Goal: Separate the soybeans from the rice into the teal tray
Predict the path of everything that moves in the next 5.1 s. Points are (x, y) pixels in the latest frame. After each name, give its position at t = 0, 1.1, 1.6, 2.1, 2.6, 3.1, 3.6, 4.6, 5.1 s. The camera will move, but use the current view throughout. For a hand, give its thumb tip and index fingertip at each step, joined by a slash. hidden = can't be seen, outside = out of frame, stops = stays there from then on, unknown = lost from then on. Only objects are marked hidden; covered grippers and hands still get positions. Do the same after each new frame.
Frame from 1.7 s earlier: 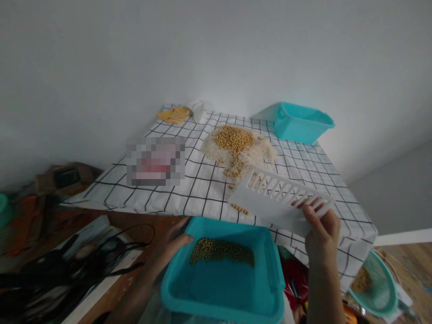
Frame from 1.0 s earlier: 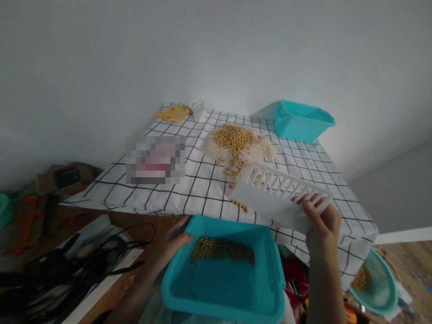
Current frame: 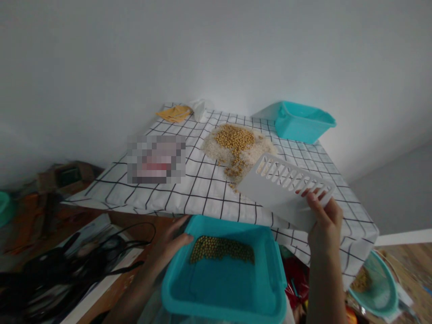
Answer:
white slotted plastic scraper: (285, 192) (281, 186) (273, 185) (266, 195) (275, 193) (276, 175) (285, 169) (257, 164) (254, 167)
right hand: (308, 193)/(304, 195) (305, 191)/(301, 193) (294, 190)/(291, 191) (290, 198)/(289, 203) (300, 195)/(297, 197) (298, 178)/(293, 180) (306, 173)/(301, 173) (277, 168)/(272, 168) (273, 169)/(267, 171)

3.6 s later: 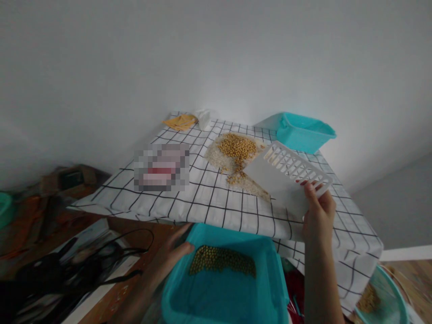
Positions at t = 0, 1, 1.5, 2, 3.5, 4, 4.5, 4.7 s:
white slotted plastic scraper: (287, 179) (260, 175) (257, 177) (256, 181) (264, 190) (262, 194) (265, 199) (266, 201)
right hand: (308, 184)/(303, 184) (279, 178)/(274, 179) (276, 180)/(270, 182) (276, 186)/(271, 186) (285, 194)/(280, 195) (285, 199)/(281, 199) (288, 203)/(284, 204) (289, 206)/(284, 206)

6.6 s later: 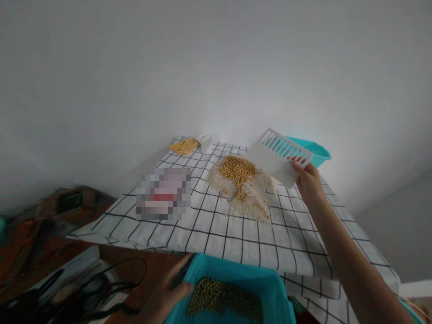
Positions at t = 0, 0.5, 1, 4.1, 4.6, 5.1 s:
white slotted plastic scraper: (278, 157) (241, 148) (238, 160) (297, 206) (325, 229) (320, 230)
teal tray with soybeans: (228, 303) (230, 299) (229, 298) (227, 316) stops
right hand: (292, 163)/(292, 160) (256, 149)/(255, 145) (251, 157)/(250, 153) (312, 218)/(311, 212) (345, 237)/(346, 231) (336, 239)/(335, 232)

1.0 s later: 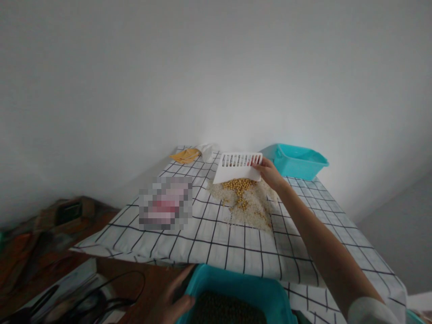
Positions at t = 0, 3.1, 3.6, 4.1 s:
white slotted plastic scraper: (238, 167) (297, 212) (325, 235) (320, 236)
teal tray with soybeans: (233, 309) outside stops
right hand: (251, 165)/(250, 161) (312, 225)/(311, 218) (345, 243)/(346, 236) (336, 245)/(335, 238)

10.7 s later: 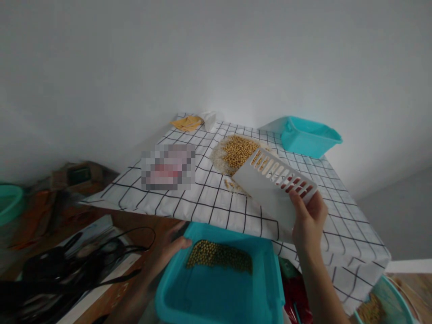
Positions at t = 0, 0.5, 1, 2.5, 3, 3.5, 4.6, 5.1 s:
white slotted plastic scraper: (274, 186) (264, 182) (260, 183) (247, 199) (248, 209) (272, 207) (299, 202) (299, 205)
teal tray with soybeans: hidden hidden hidden (211, 273) (214, 274) (216, 276) (227, 280) (228, 281)
right hand: (292, 190)/(293, 184) (283, 186)/(282, 182) (276, 188)/(275, 180) (269, 206)/(262, 200) (272, 215)/(265, 212) (296, 213)/(295, 210) (325, 209)/(326, 206) (324, 213)/(325, 210)

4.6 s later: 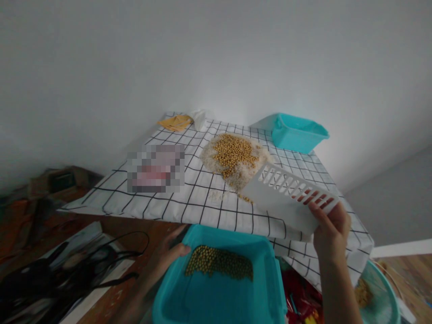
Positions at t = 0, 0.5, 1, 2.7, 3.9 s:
white slotted plastic scraper: (288, 197) (287, 200) (285, 202) (275, 208) (252, 176)
right hand: (311, 203)/(313, 200) (311, 207)/(312, 204) (309, 209)/(309, 208) (298, 216)/(297, 213) (269, 184)/(267, 178)

